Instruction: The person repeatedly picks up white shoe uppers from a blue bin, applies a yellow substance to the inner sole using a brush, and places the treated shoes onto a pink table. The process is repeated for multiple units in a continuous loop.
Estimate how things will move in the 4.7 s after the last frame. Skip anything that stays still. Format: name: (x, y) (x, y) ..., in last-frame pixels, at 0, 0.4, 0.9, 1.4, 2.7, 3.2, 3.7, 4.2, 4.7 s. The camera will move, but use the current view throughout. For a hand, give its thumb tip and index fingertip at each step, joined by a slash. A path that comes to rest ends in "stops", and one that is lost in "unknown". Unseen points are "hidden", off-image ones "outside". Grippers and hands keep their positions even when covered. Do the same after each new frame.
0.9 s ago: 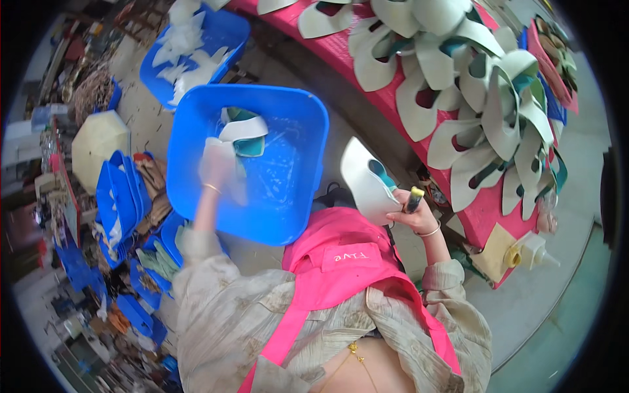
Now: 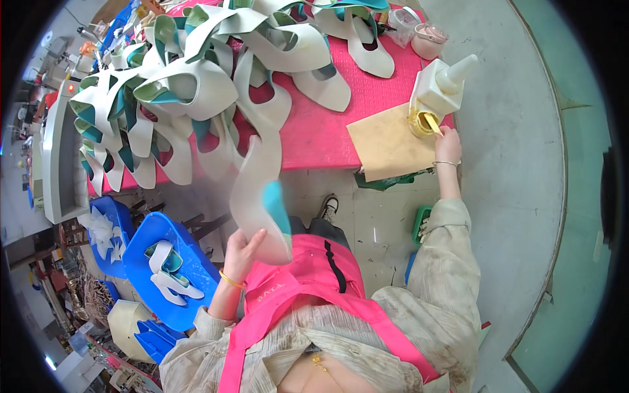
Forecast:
yellow-handled brush: (432, 124) (435, 128) (345, 136) (328, 138) (422, 145) (391, 144) (358, 144) (342, 112) (329, 124)
white shoe upper with teal lining: (260, 201) (341, 155) (320, 168) (319, 168) (350, 135) (342, 132) (324, 128) (324, 135) (313, 143)
left hand: (263, 231)/(264, 224) (312, 157)/(325, 157) (295, 170)/(306, 169) (296, 157)/(312, 157) (356, 168)/(340, 129) (335, 144)/(332, 117) (302, 104)/(319, 99) (294, 92)/(311, 91) (311, 156)/(310, 143)
right hand: (437, 135)/(443, 130) (444, 138)/(447, 136) (356, 143)/(358, 141) (340, 146)/(343, 143) (435, 161)/(435, 158) (410, 155)/(413, 142) (381, 148)/(381, 142) (354, 128)/(351, 125) (349, 132)/(347, 127)

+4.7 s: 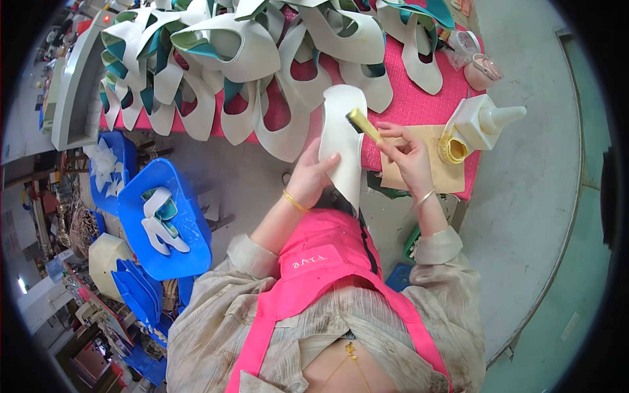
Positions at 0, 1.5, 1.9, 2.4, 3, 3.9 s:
yellow-handled brush: (365, 126) (424, 176) (388, 199) (265, 176) (164, 214) (147, 192)
white shoe upper with teal lining: (343, 140) (421, 1) (371, 3) hidden hidden hidden
white shoe upper with teal lining: (166, 231) (166, 231) (166, 231) (166, 231) (139, 222) (138, 220)
left hand: (337, 153)/(339, 138) outside (358, 36)/(363, 40) (169, 210)/(170, 210) (152, 231)/(153, 237) (131, 215)/(140, 205)
right hand: (382, 140)/(381, 135) (425, 194)/(428, 190) (396, 210)/(400, 205) (275, 182)/(275, 176) (166, 219)/(165, 208) (145, 218)/(148, 206)

